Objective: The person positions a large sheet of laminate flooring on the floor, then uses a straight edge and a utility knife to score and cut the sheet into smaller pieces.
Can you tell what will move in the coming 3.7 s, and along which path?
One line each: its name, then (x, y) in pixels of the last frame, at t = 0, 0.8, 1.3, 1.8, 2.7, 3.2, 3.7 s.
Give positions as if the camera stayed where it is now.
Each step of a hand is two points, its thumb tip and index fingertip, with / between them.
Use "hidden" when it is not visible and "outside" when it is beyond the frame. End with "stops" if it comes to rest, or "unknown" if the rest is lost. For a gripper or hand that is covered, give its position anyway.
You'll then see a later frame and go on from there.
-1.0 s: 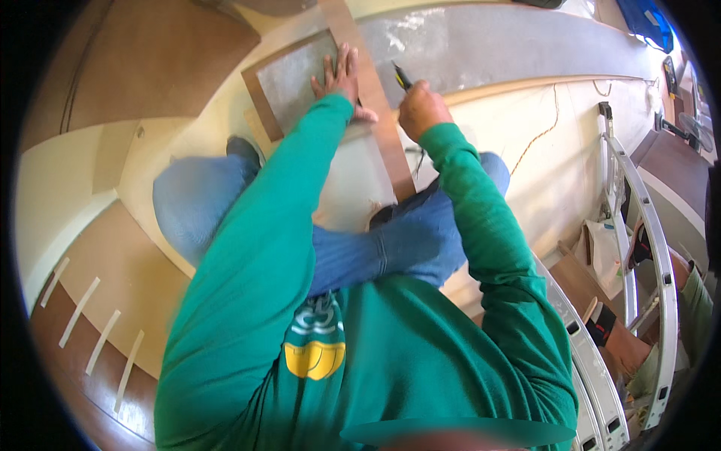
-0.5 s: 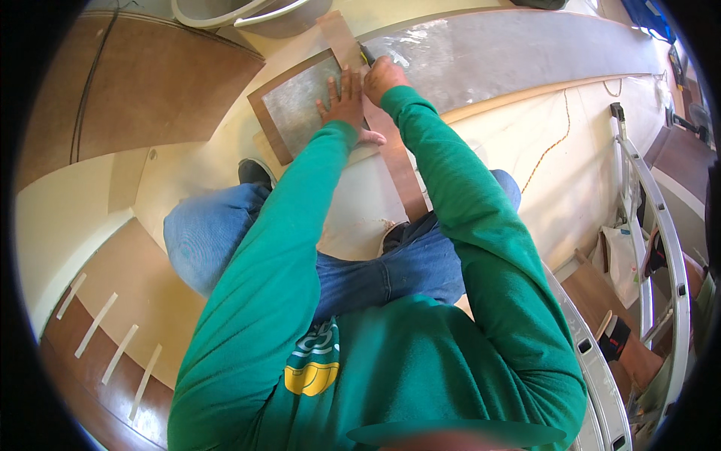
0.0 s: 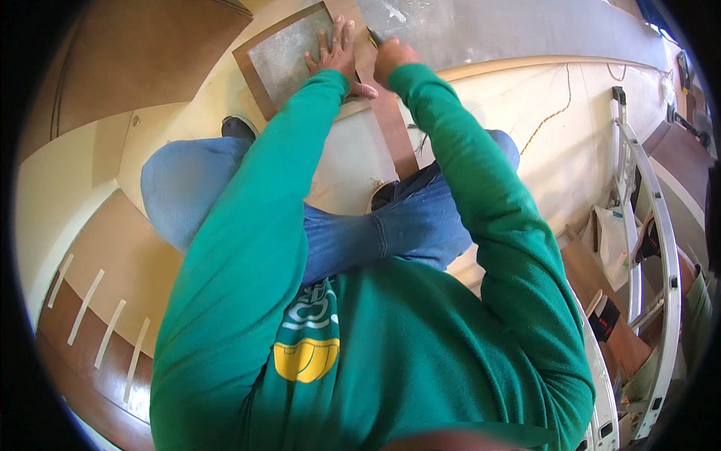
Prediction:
black utility knife: (376, 39) (394, 66) (429, 59) (428, 60) (432, 57) stops
wood-grain straight edge strip: (376, 83) (377, 55) (420, 42) (425, 44) (424, 36) (426, 36) (421, 29)
small gray laminate piece: (287, 62) (287, 62) (287, 62) (287, 62) (314, 75) (319, 78) (306, 162)
left hand: (377, 97)/(356, 22) (318, 55)/(288, 48) (312, 68)/(285, 80) (311, 65)/(274, 81) (290, 83)/(275, 105) (291, 87)/(303, 95) (326, 65)/(307, 60)
right hand: (386, 65)/(397, 55) (383, 97)/(414, 75) (414, 83)/(441, 64) (407, 84)/(435, 70) (408, 81)/(435, 66) (415, 80)/(442, 67) (415, 80)/(439, 68)

